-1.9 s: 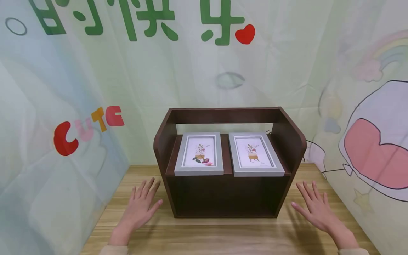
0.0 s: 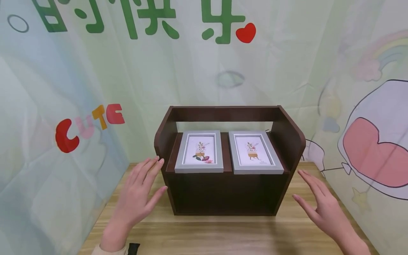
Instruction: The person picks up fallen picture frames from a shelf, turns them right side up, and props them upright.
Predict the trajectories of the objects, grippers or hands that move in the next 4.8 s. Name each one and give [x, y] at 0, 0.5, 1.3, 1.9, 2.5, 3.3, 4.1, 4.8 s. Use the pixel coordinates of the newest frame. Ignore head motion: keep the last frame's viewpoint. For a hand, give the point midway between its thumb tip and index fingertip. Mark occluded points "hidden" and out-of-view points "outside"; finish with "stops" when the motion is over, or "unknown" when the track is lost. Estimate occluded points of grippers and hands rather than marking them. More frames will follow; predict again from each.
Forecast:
gray picture frame with potted plant and pink flower print: [200, 150] [200, 150] [200, 150] [200, 150] [200, 150] [201, 149] [202, 146] [204, 139]
left hand: [158, 174] [171, 165] [182, 149] [185, 140] [181, 141] [179, 143] [177, 140] [176, 135]
right hand: [286, 184] [273, 176] [242, 154] [219, 142] [210, 144] [210, 143] [214, 140] [215, 138]

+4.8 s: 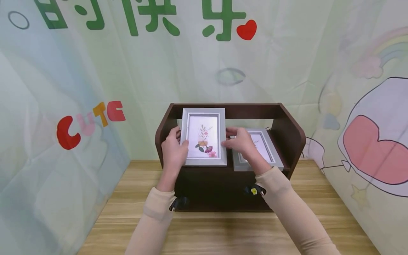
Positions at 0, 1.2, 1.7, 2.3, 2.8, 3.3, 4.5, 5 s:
gray picture frame with potted plant and pink flower print: [204, 137] [204, 130] [203, 130] [204, 129] [204, 127] [204, 126] [208, 128] [209, 129]
left hand: [176, 132] [177, 130] [177, 131] [177, 135] [180, 140] [184, 144] [194, 148] [197, 150]
right hand: [216, 135] [217, 129] [217, 128] [217, 126] [220, 123] [217, 117] [198, 107] [196, 110]

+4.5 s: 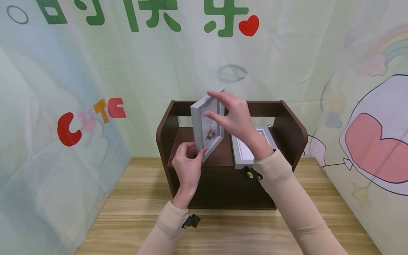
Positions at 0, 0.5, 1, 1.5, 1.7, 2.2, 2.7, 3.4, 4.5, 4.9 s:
left hand: [195, 146] [198, 148] [201, 150] [205, 151] [208, 152] [204, 150] [201, 152] [196, 151] [182, 146] [180, 146]
right hand: [199, 104] [198, 108] [199, 110] [200, 111] [202, 111] [203, 111] [202, 111] [201, 110] [190, 112] [186, 112]

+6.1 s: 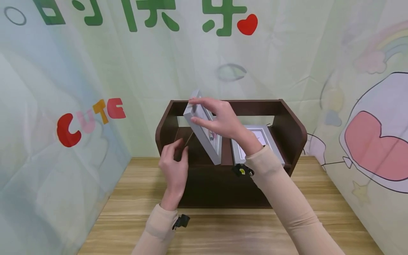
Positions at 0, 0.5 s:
left hand: [178, 144] [189, 141]
right hand: [185, 112] [201, 104]

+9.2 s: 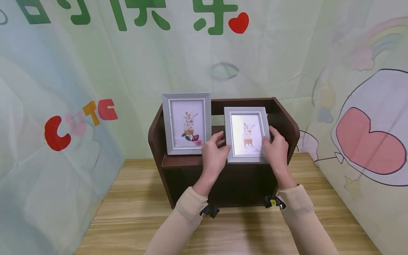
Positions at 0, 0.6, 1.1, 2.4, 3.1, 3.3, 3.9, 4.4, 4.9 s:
gray picture frame with orange plant stand print: [247, 135] [247, 130] [247, 128] [248, 125] [247, 124] [247, 124] [247, 123] [248, 121] [250, 121]
left hand: [220, 138] [219, 135] [219, 133] [218, 130] [217, 129] [218, 131] [221, 135] [225, 137] [229, 139]
right hand: [260, 130] [260, 126] [260, 123] [261, 124] [260, 123] [259, 122] [261, 119] [262, 113] [261, 104]

